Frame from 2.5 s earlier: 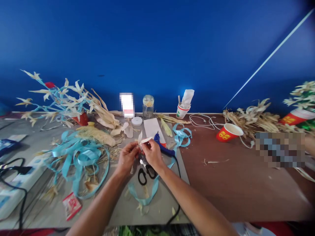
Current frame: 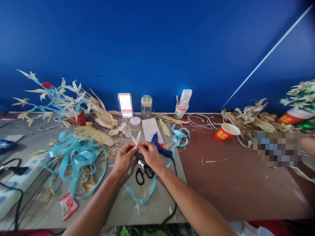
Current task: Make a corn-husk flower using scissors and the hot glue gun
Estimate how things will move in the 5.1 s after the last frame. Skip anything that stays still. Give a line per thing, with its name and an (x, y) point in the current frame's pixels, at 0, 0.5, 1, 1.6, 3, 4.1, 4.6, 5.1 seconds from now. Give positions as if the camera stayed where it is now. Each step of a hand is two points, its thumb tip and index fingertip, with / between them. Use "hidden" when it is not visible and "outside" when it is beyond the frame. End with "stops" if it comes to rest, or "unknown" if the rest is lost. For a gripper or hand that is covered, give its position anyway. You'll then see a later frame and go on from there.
black-handled scissors: (143, 170) (143, 170) (143, 170) (138, 168) (153, 156) (155, 158) stops
small bunch of corn-husk petals: (136, 140) (122, 136) (123, 135) (127, 136) (128, 138) (130, 140) stops
left hand: (138, 148)/(137, 146) (123, 140)/(124, 140) (123, 140)/(124, 141) (125, 142)/(126, 142) (122, 143)/(126, 141) (123, 145)/(128, 142) stops
right hand: (138, 145)/(140, 150) (143, 143)/(141, 145) (134, 155)/(137, 152) (139, 176)/(142, 167) (153, 162)/(148, 159) (153, 164)/(151, 162) stops

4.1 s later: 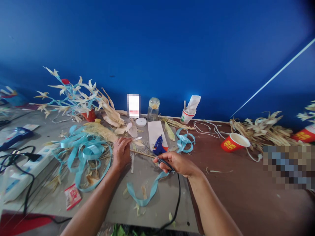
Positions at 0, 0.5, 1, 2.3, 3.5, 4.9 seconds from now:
black-handled scissors: (159, 159) (160, 159) (160, 160) (160, 154) (142, 165) (143, 169)
small bunch of corn-husk petals: (135, 139) (137, 139) (137, 140) (133, 138) (120, 132) (115, 131)
left hand: (129, 143)/(133, 141) (130, 143)/(134, 141) (130, 143)/(134, 142) (130, 142)/(132, 141) (121, 137)/(121, 138) (118, 136)/(117, 138)
right hand: (158, 165)/(154, 163) (158, 165)/(155, 164) (157, 165)/(155, 164) (156, 159)/(156, 159) (143, 173)/(146, 166) unknown

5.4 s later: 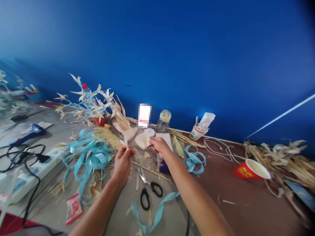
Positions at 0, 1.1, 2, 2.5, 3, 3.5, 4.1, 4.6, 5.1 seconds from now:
small bunch of corn-husk petals: (125, 142) (136, 153) (139, 158) (129, 152) (130, 152) (131, 152) (133, 154) (133, 153) (140, 158)
broad pale corn-husk piece: (143, 140) (156, 165) (156, 168) (175, 162) (155, 176) stops
torn corn-husk strip: hidden hidden hidden (138, 154) (140, 153) (143, 155) (150, 157) (151, 153) (159, 157)
left hand: (131, 147)/(129, 149) (148, 162)/(147, 161) (151, 165)/(150, 165) (144, 158)/(140, 159) (143, 154)/(139, 156) (144, 156)/(141, 158) (146, 158)/(143, 158) (146, 156)/(143, 157) (151, 161)/(150, 163)
right hand: (149, 142)/(150, 144) (152, 161)/(151, 158) (151, 163)/(148, 161) (167, 154)/(167, 153) (157, 158)/(158, 149) (155, 159)/(153, 162) (159, 158)/(157, 161) (162, 156)/(160, 155) (160, 158)/(159, 159)

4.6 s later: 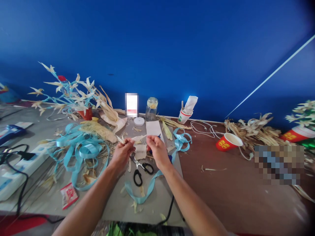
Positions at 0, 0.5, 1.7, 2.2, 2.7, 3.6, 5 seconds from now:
small bunch of corn-husk petals: (122, 140) (128, 143) (128, 144) (129, 144) (130, 144) (121, 141) (118, 143)
torn corn-husk strip: (139, 138) (147, 140) (139, 143) (142, 143) (143, 148) (138, 139) hidden
left hand: (134, 141)/(132, 142) (139, 144)/(139, 147) (139, 146)/(139, 147) (141, 146)/(139, 148) (141, 147)/(141, 146) (134, 142)/(132, 142) (127, 138)/(130, 140)
right hand: (149, 138)/(148, 138) (148, 140)/(147, 142) (142, 148)/(141, 144) (143, 146)/(143, 148) (146, 142)/(147, 144) (143, 150)/(147, 150) (140, 159)/(143, 159)

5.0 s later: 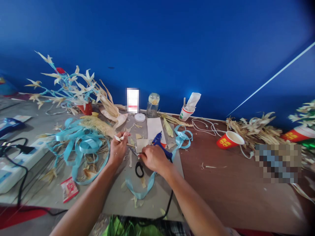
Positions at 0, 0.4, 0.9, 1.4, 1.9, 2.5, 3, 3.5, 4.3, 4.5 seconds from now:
black-handled scissors: (140, 161) (140, 161) (140, 161) (140, 161) (137, 159) (141, 159) (141, 148) (139, 148) stops
small bunch of corn-husk petals: (119, 138) (110, 137) (113, 136) (125, 137) (118, 136) (117, 136) (114, 135) (118, 135) (125, 137) (119, 137)
broad pale corn-husk piece: (142, 144) (142, 144) (141, 142) (141, 131) (127, 130) (126, 128) (124, 127) (126, 129) stops
left hand: (128, 134)/(130, 136) (119, 131)/(122, 136) (123, 132)/(123, 135) (137, 138)/(138, 138) (130, 135)/(126, 140) (128, 134)/(124, 140) (126, 133)/(123, 137) (128, 134)/(126, 140) (130, 137)/(131, 135) (127, 134)/(128, 133)
right hand: (140, 155)/(144, 155) (139, 156)/(140, 154) (144, 147)/(142, 149) (145, 140)/(144, 142) (137, 167)/(141, 161) (143, 165)/(145, 164) (148, 151)/(146, 143) (140, 150)/(142, 146) (136, 160)/(134, 161) (139, 152)/(137, 154)

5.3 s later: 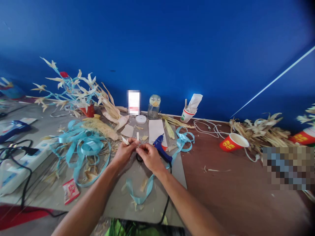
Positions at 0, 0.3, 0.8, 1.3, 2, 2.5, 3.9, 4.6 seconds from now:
black-handled scissors: (140, 153) (140, 152) (140, 149) (140, 150) (140, 150) (137, 153) (148, 143) (148, 144)
small bunch of corn-husk petals: (125, 141) (124, 140) (123, 139) (120, 138) (112, 140) (115, 140) (123, 140) (127, 144)
small narrow corn-husk strip: (138, 137) (135, 135) (131, 133) (131, 137) (127, 137) (131, 139) (136, 141) (140, 146)
left hand: (139, 143)/(138, 145) (136, 140)/(136, 143) (133, 138)/(132, 141) (132, 137)/(131, 142) (128, 136)/(127, 139) (130, 137)/(130, 140) (138, 142)/(138, 140) (139, 142)/(139, 144)
right hand: (138, 149)/(139, 152) (141, 150)/(140, 153) (140, 157)/(144, 152) (144, 155)/(144, 148) (134, 154)/(136, 147) (131, 156)/(133, 153) (141, 146)/(143, 142) (143, 145)/(146, 138)

